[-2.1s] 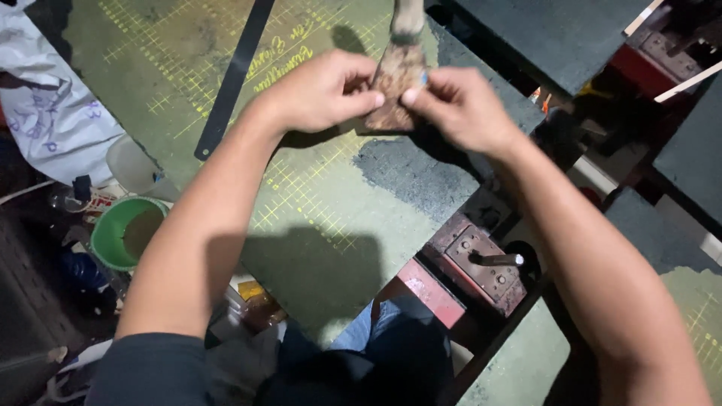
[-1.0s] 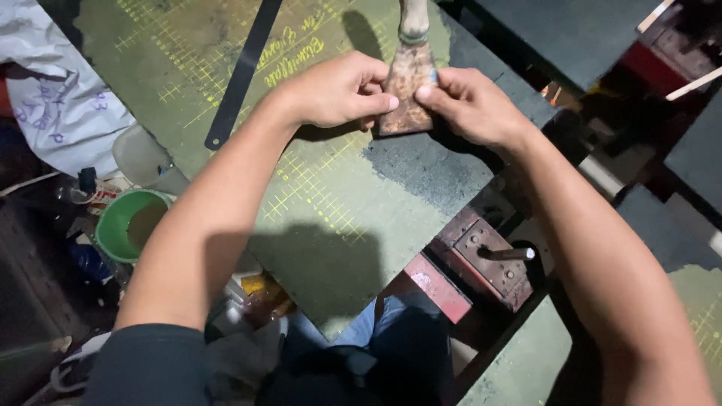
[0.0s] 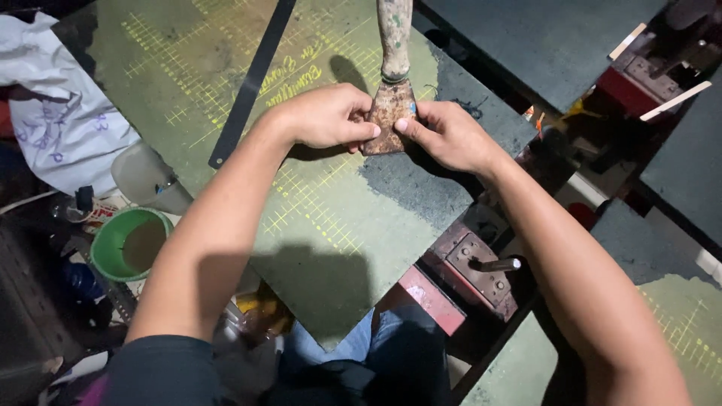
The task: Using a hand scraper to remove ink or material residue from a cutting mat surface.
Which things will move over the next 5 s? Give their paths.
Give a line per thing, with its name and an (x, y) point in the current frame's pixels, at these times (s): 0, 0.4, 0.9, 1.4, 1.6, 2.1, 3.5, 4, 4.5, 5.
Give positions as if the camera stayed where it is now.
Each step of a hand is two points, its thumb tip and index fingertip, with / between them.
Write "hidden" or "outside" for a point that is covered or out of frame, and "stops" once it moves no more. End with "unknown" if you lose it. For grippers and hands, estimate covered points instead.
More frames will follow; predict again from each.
rusty hand scraper with wooden handle: (395, 83) (406, 83) (404, 82) (402, 84) (400, 85) (406, 83) (407, 93) (402, 91) (406, 91) (397, 87)
left hand: (375, 131)/(367, 138) (382, 126)/(379, 129) (386, 130)/(378, 133) (380, 136)/(372, 138) (380, 137)/(373, 138) (383, 132)/(380, 135) (381, 140)/(370, 142) (380, 142)/(367, 145) (378, 137)/(360, 138) (375, 140)/(360, 142)
right hand: (393, 123)/(404, 137) (405, 121)/(412, 134) (406, 122)/(414, 135) (403, 123)/(408, 132) (402, 123)/(405, 132) (405, 122)/(424, 138) (406, 129)/(417, 138) (405, 127)/(405, 133) (405, 128)/(424, 141) (400, 126)/(404, 135)

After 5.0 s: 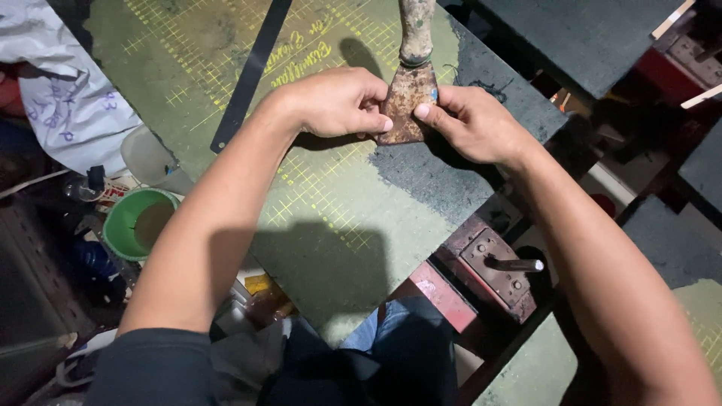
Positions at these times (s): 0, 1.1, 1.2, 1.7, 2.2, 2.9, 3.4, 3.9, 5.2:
rusty hand scraper with wooden handle: (415, 67) (409, 58) (413, 55) (404, 67) (429, 46) (407, 53) (405, 57) (413, 59) (444, 39)
left hand: (389, 126)/(373, 127) (391, 117)/(372, 119) (389, 111)/(376, 114) (383, 126)/(374, 129) (400, 99)/(378, 109) (401, 107)/(391, 113) (395, 103)/(395, 103) (403, 111)/(387, 114) (417, 94)/(404, 107)
right hand: (417, 111)/(420, 121) (411, 106)/(429, 122) (412, 100)/(436, 119) (407, 113)/(427, 124) (426, 100)/(448, 122) (412, 103)/(414, 112) (412, 102)/(416, 99) (423, 100)/(425, 107) (446, 92)/(447, 101)

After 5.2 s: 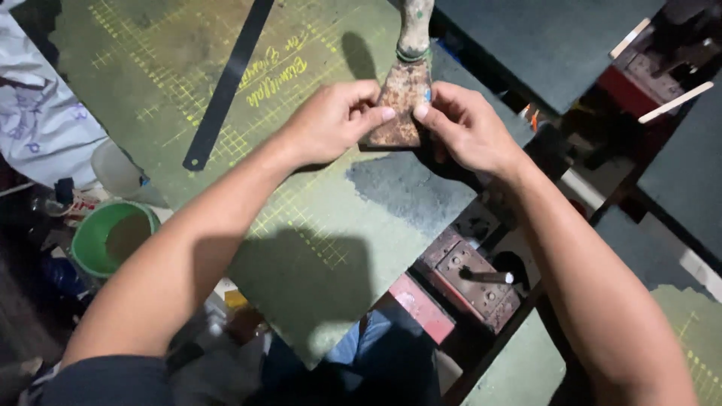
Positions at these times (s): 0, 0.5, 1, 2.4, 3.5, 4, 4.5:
rusty hand scraper with wooden handle: (412, 62) (422, 72) (411, 70) (415, 79) (418, 75) (391, 81) (378, 87)
left hand: (388, 114)/(376, 126) (398, 130)/(390, 132) (398, 127)/(387, 135) (397, 133)/(384, 140) (385, 125)/(376, 131) (364, 130)/(356, 133) (365, 141)/(349, 141)
right hand: (416, 112)/(418, 120) (428, 106)/(423, 107) (421, 104)/(413, 94) (421, 112)/(423, 109) (419, 117)/(424, 112) (395, 121)/(403, 124) (388, 124)/(405, 130)

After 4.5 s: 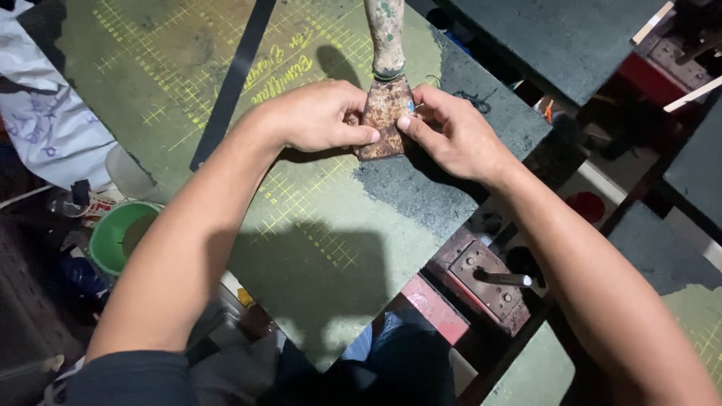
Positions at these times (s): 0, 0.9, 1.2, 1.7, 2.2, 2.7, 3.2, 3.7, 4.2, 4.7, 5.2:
left hand: (376, 137)/(358, 137) (368, 126)/(351, 135) (368, 129)/(354, 140) (362, 134)/(355, 144) (364, 137)/(356, 151) (370, 129)/(362, 140) (363, 140)/(353, 154) (371, 135)/(361, 152) (365, 137)/(357, 148) (372, 144)/(351, 164) (370, 138)/(348, 166)
right hand: (400, 119)/(417, 124) (399, 112)/(399, 111) (398, 117)/(398, 117) (402, 121)/(407, 122) (398, 124)/(404, 127) (401, 122)/(410, 125) (398, 129)/(409, 129) (401, 122)/(406, 126) (402, 122)/(407, 125) (398, 129)/(406, 132) (400, 121)/(406, 132)

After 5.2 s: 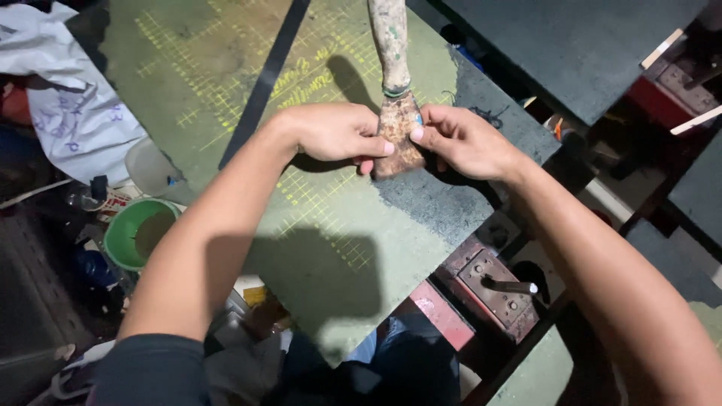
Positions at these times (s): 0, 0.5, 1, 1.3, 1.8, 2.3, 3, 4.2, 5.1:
rusty hand scraper with wooden handle: (396, 96) (376, 98) (393, 95) (388, 100) (380, 104) (392, 95) (382, 104) (387, 92) (382, 90)
left hand: (387, 150)/(365, 175) (374, 158)/(359, 170) (376, 154)/(359, 164) (374, 161)/(355, 171) (378, 161)/(364, 178) (376, 155)/(362, 170) (381, 159)/(362, 179) (375, 153)/(360, 168) (377, 154)/(365, 165)
right hand: (414, 136)/(419, 145) (396, 131)/(403, 141) (408, 137)/(416, 145) (404, 140)/(413, 146) (398, 140)/(407, 145) (402, 138)/(413, 144) (400, 140)/(406, 146) (402, 131)/(407, 137) (403, 131)/(405, 139)

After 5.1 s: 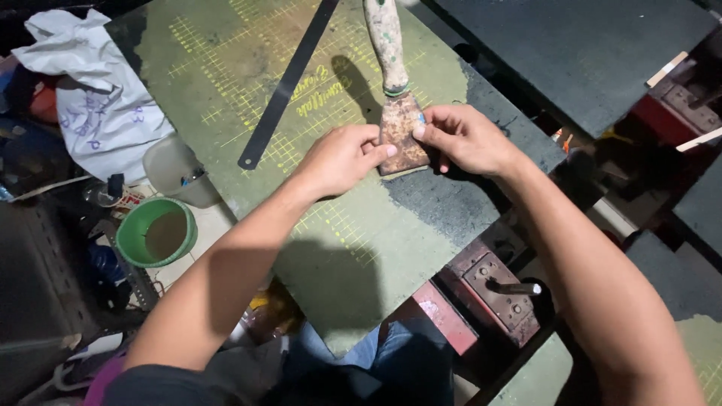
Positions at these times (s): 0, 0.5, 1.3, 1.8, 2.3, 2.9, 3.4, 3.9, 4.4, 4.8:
rusty hand scraper with wooden handle: (396, 94) (393, 105) (387, 107) (394, 102) (394, 97) (391, 105) (407, 82) (436, 89) (432, 103) (432, 103)
left hand: (389, 154)/(377, 164) (387, 165)/(371, 174) (388, 164)/(371, 176) (384, 159)/(369, 169) (386, 162)/(369, 176) (388, 159)/(374, 176) (381, 141)/(380, 143) (403, 143)/(399, 141) (399, 150)/(395, 156) (402, 151)/(396, 157)
right hand: (415, 133)/(416, 141) (409, 141)/(417, 150) (406, 141)/(410, 147) (411, 136)/(411, 142) (409, 134)/(411, 140) (410, 138)/(414, 143) (418, 130)/(426, 138) (435, 134)/(439, 140) (434, 146)/(444, 153) (435, 148)/(446, 155)

